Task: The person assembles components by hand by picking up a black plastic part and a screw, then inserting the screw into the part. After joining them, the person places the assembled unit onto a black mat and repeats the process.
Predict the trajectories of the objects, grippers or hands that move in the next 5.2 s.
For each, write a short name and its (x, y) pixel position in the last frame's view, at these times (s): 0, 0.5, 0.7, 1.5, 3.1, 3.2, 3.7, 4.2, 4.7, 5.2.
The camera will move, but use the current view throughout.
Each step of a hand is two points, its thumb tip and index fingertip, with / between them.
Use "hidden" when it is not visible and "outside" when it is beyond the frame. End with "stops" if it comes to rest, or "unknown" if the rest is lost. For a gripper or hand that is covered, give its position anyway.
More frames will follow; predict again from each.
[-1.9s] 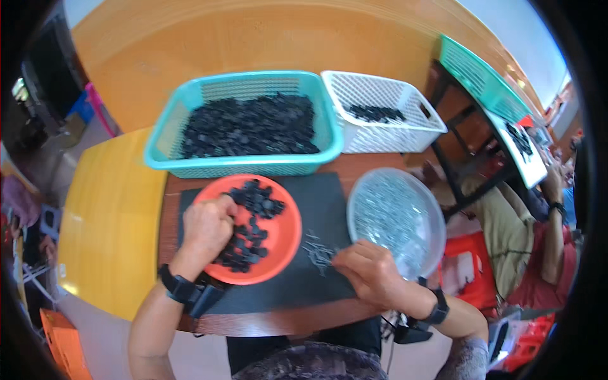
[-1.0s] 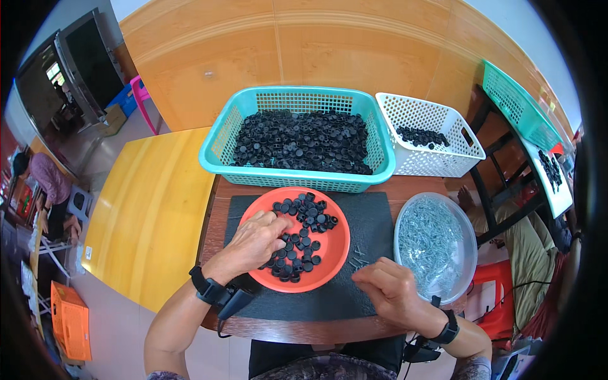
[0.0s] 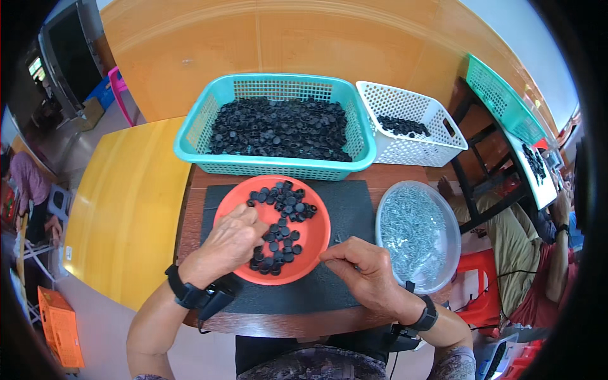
silver screw: hidden hidden hidden hidden hidden hidden hidden hidden (343, 281) (332, 304)
left hand: (258, 244)/(261, 231) (257, 245)/(259, 234) (267, 245)/(264, 234) (259, 249)/(261, 241) (286, 301)/(288, 297) (282, 298)/(282, 293) (240, 241)/(240, 234) (256, 238)/(257, 230) (294, 265)/(301, 262) (313, 291)/(323, 287)
right hand: (331, 263)/(328, 257) (345, 268)/(341, 262) (345, 268)/(341, 262) (347, 283)/(354, 282) (358, 284)/(351, 278) (357, 283)/(350, 278) (355, 282)/(350, 277) (355, 282)/(359, 281) (349, 290)/(353, 285) (338, 308)/(341, 304)

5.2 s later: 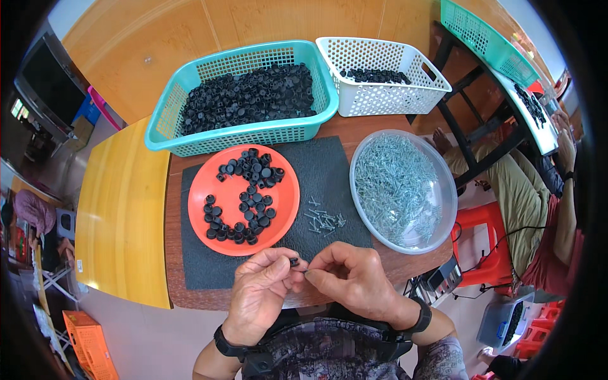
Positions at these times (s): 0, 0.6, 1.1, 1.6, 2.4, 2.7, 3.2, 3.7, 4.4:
small black plastic insert: (294, 261) (303, 265) (303, 268) (301, 270) (300, 275) (300, 274) (297, 273) (273, 269) (270, 266)
silver screw: (303, 272) (306, 267) (307, 270) (307, 271) (305, 274) (305, 274) (291, 272) (279, 269) (276, 266)
round black plastic cap: (271, 213) (271, 213) (271, 213) (271, 213) (271, 213) (271, 213) (271, 213) (273, 212) (286, 264)
left hand: (280, 260)/(291, 254) (295, 267)/(295, 260) (297, 272)/(298, 258) (295, 275)/(297, 261) (299, 278)/(297, 265) (298, 279)/(297, 266) (294, 278)/(295, 265) (268, 272)/(270, 261) (261, 269)/(267, 258)
right hand: (310, 276)/(314, 271) (311, 275)/(318, 272) (315, 275)/(323, 273) (318, 273)/(320, 270) (313, 280)/(314, 274) (313, 279)/(316, 273) (305, 279)/(307, 272) (285, 217)/(279, 206) (300, 270)/(291, 256)

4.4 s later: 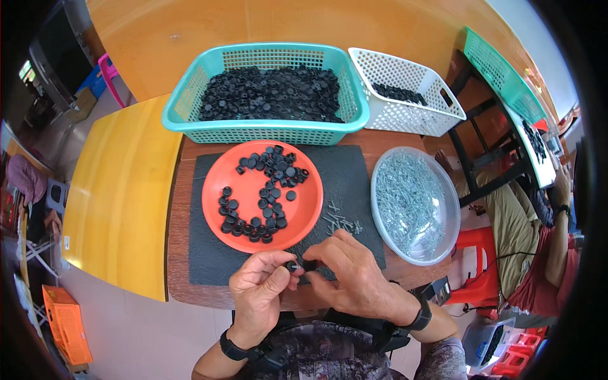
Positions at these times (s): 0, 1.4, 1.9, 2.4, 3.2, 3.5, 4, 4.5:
small black plastic insert: (291, 266) (314, 278) (321, 284) (323, 283) (325, 286) (325, 288) (327, 289) (330, 291)
silver screw: (297, 267) (321, 278) (329, 284) (329, 282) hidden hidden hidden hidden
round black plastic cap: (310, 265) (332, 279) (337, 277) (331, 280) (330, 285) (329, 287) (331, 289) (335, 291)
left hand: (284, 269)/(287, 258) (309, 283)/(308, 270) (324, 288)/(318, 275) (327, 286)/(319, 276) (325, 292)/(319, 280) (327, 291)/(319, 283) (330, 298)/(318, 289) (334, 298)/(321, 290)
right hand: (319, 273)/(315, 257) (329, 289)/(332, 267) (342, 282)/(331, 267) (337, 285)/(329, 270) (332, 291)/(332, 276) (332, 293)/(332, 280) stops

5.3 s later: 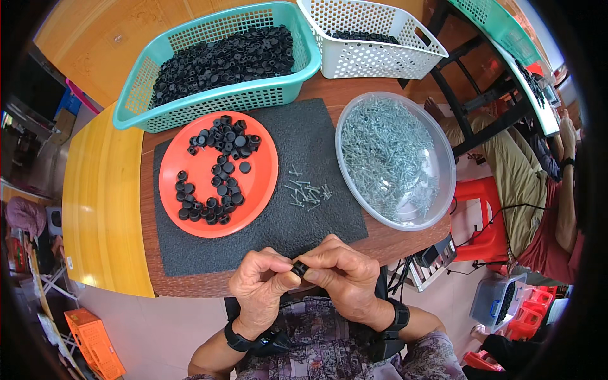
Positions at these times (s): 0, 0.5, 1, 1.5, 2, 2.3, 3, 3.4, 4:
small black plastic insert: (297, 270) (295, 275) (295, 278) (320, 173) hidden hidden hidden hidden hidden
round black plastic cap: (300, 269) (297, 275) (297, 278) (321, 173) hidden hidden hidden hidden hidden
left hand: (300, 278)/(284, 267) (304, 286)/(293, 255) (306, 287)/(295, 258) (284, 263)/(262, 230) (177, 188)/(170, 175) (189, 166)/(191, 146) (193, 156)/(201, 144) (212, 152)/(204, 154) (210, 157)/(202, 157)
right hand: (304, 273)/(304, 261) (299, 281)/(302, 268) (300, 281)/(301, 269) (335, 170)/(332, 159) (392, 37)/(393, 26) (368, 103)/(364, 91) (371, 187)/(369, 185) (369, 197)/(365, 194) (366, 213)/(363, 207)

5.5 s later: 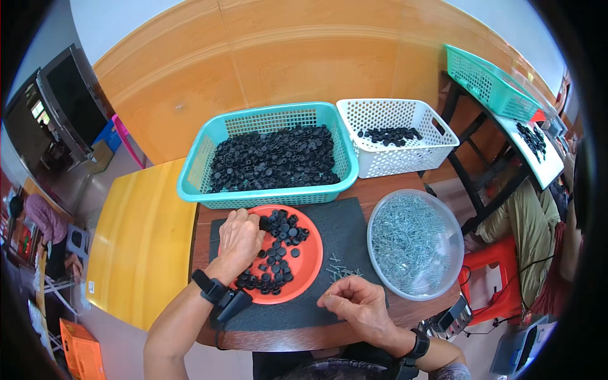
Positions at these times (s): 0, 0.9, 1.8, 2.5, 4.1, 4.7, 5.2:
small black plastic insert: hidden hidden (315, 311) (321, 314) (321, 318) stops
left hand: (260, 233)/(256, 224) (267, 229)/(257, 226) (316, 317)/(313, 307) (314, 313)/(318, 304) (314, 319)/(317, 312) (316, 319)/(318, 312) (318, 324)/(318, 317)
right hand: (327, 298)/(328, 296) (335, 307)/(335, 306) (324, 315)/(325, 308) (330, 316)/(331, 308) (333, 324)/(333, 311) (331, 326)/(335, 314) (327, 327)/(333, 321)

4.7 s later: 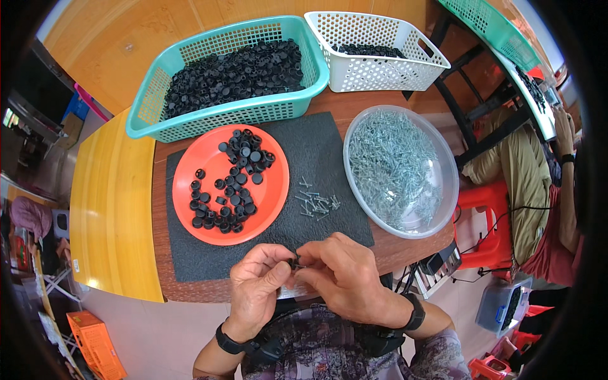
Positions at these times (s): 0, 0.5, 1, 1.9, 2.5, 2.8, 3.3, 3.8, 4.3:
small black plastic insert: (292, 263) (293, 267) (290, 261) (262, 268) (264, 256) (268, 255) (274, 266) (287, 263) (287, 265)
silver screw: (297, 265) hidden hidden (268, 268) (271, 254) (275, 253) (280, 267) hidden hidden
round black plastic cap: hidden hidden hidden hidden (274, 257) (283, 259) (294, 263) stops
left hand: (284, 264)/(287, 253) (288, 269)/(290, 260) (283, 263)/(289, 253) (250, 269)/(256, 260) (253, 258)/(259, 248) (257, 258)/(262, 247) (261, 266)/(267, 254) (283, 268)/(279, 256) (291, 276)/(282, 257)
right hand: (305, 272)/(307, 257) (301, 273)/(306, 265) (293, 269)/(298, 262) (258, 233)/(258, 225) (276, 272)/(284, 263) (282, 271)/(286, 255) (297, 275)/(294, 253) (298, 273)/(297, 253) (300, 270)/(295, 252)

